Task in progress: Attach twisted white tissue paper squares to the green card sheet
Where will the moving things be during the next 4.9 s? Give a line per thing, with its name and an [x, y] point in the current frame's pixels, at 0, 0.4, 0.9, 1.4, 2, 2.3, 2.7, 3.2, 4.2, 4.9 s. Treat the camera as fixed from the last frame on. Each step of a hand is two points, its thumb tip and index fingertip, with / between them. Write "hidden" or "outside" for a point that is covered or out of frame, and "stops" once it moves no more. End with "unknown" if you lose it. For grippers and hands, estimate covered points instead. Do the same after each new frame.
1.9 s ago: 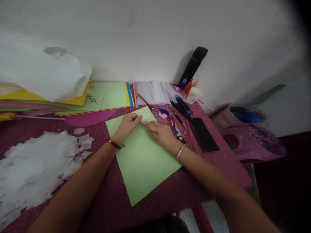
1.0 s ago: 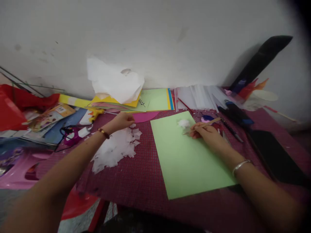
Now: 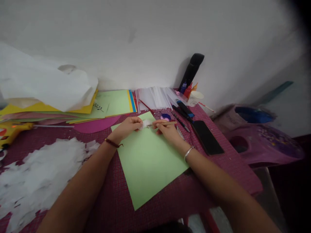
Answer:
white tissue square: hidden hidden hidden hidden hidden hidden hidden [86, 141] [139, 116] [147, 123]
left hand: [142, 126]/[142, 127] [147, 127]/[145, 129] [145, 128]/[146, 129] [145, 125]/[145, 126] [141, 119]/[140, 121] [134, 115]/[133, 118] [88, 144]/[89, 144] [83, 143]/[85, 141] [140, 120]/[139, 111] [144, 127]/[143, 128]
right hand: [157, 124]/[154, 124] [158, 123]/[155, 123] [159, 125]/[157, 125] [156, 127]/[152, 129] [159, 126]/[156, 127] [158, 125]/[157, 128] [152, 130]/[151, 133] [152, 130]/[151, 133] [153, 128]/[151, 128] [156, 124]/[154, 124]

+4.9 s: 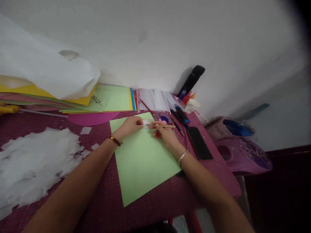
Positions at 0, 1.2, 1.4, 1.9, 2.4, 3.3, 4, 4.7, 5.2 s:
left hand: [142, 126]/[141, 127] [138, 122]/[140, 123] [138, 123]/[140, 123] [140, 125]/[141, 124] [118, 109]/[118, 109] [140, 131]/[139, 133] [145, 128]/[144, 129] [146, 126]/[144, 127] [143, 122]/[139, 123]
right hand: [155, 125]/[153, 124] [149, 136]/[144, 134] [148, 139]/[144, 136] [145, 142]/[140, 139] [154, 127]/[152, 130] [157, 125]/[154, 127] [160, 124]/[157, 126] [155, 127]/[151, 129] [152, 131]/[147, 131]

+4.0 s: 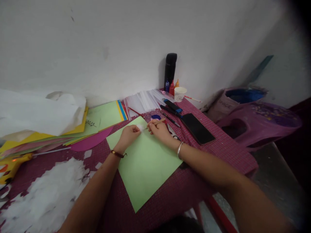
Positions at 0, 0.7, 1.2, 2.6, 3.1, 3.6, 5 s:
wooden stick: [156, 123] [150, 128] hidden hidden hidden [155, 125] [154, 129]
white tissue square: [99, 166] [99, 166] [99, 166] [99, 166] [99, 166] [99, 166] [106, 154]
left hand: [139, 133]/[139, 134] [140, 131]/[138, 132] [135, 129]/[132, 131] [135, 132]/[135, 132] [139, 133]/[136, 133] [138, 132]/[136, 132] [108, 154]/[104, 155]
right hand: [150, 125]/[148, 127] [146, 129]/[144, 132] [145, 134]/[141, 135] [144, 141]/[142, 141] [144, 137]/[140, 137] [148, 125]/[146, 129] [141, 133]/[142, 135]

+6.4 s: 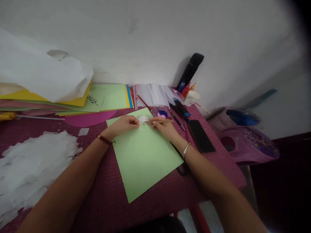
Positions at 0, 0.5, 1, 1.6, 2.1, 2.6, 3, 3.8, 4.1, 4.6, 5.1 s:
wooden stick: [161, 121] [166, 120] [158, 125] [160, 122] [161, 123] [157, 127] [156, 127] [168, 117] [167, 117] [160, 135] [148, 163]
green card sheet: [143, 153] [143, 153] [143, 153] [143, 153] [143, 153] [143, 153] [143, 153] [143, 152] [143, 150] [141, 147] [141, 147]
left hand: [139, 127]/[139, 127] [141, 124]/[142, 125] [142, 122]/[142, 123] [140, 118]/[139, 119] [140, 118]/[139, 120] [140, 119]/[140, 120] [139, 120]/[139, 121] [146, 129]/[148, 119] [144, 127]/[145, 127] [150, 118]/[150, 130] [157, 161]/[153, 166]
right hand: [153, 122]/[150, 121] [155, 121]/[153, 121] [152, 125]/[147, 126] [152, 123]/[149, 125] [153, 123]/[150, 125] [150, 126]/[147, 128] [150, 127]/[146, 127] [160, 116]/[157, 122] [160, 115]/[156, 121] [155, 123]/[149, 120] [146, 168]/[132, 160]

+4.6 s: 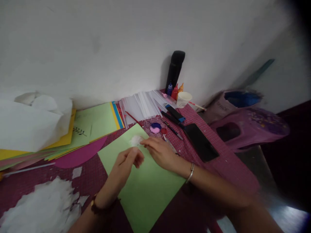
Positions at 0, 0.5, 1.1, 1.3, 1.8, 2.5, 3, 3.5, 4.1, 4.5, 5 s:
wooden stick: [154, 162] [146, 205] [128, 199] [129, 198] [125, 206] [98, 231] [103, 232] outside [157, 172] [150, 174] [149, 188]
green card sheet: [141, 175] [141, 175] [141, 175] [141, 175] [139, 174] [130, 184] stops
left hand: [139, 148]/[143, 160] [155, 201]/[153, 204] [135, 190]/[142, 199] [136, 189]/[143, 200] [136, 204]/[143, 216] [111, 228]/outside outside outside [102, 229]/[105, 229] [108, 225]/[112, 223] [104, 163]/[108, 163]
right hand: [147, 149]/[140, 146] [145, 209]/[129, 204] [146, 135]/[145, 136] [149, 132]/[149, 134] [162, 166]/[163, 168] [137, 159]/[138, 160] [125, 159]/[128, 159] outside [160, 184]/[153, 181] [156, 187]/[148, 183] [155, 201]/[146, 198]

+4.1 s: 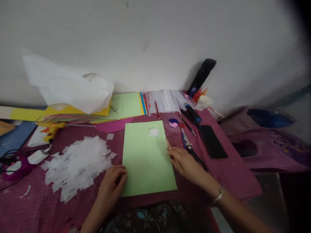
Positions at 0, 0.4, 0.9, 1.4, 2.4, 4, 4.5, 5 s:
wooden stick: [171, 151] [165, 150] [163, 159] [150, 165] [146, 153] [174, 149] stops
yellow hot glue gun: [53, 129] [53, 129] [53, 129] [53, 129] [53, 129] [51, 129] [82, 133] [116, 138]
left hand: [126, 175]/[126, 176] [130, 173]/[132, 175] [130, 136]/[131, 137] [140, 170]/[143, 170] [132, 167]/[134, 170] [59, 133]/[41, 141] unknown
right hand: [171, 160]/[165, 157] [168, 161]/[161, 157] [165, 170]/[159, 167] [144, 181]/[139, 164] [149, 165]/[150, 168] [185, 157]/[184, 158] [186, 160]/[184, 162] [109, 182]/[106, 168]

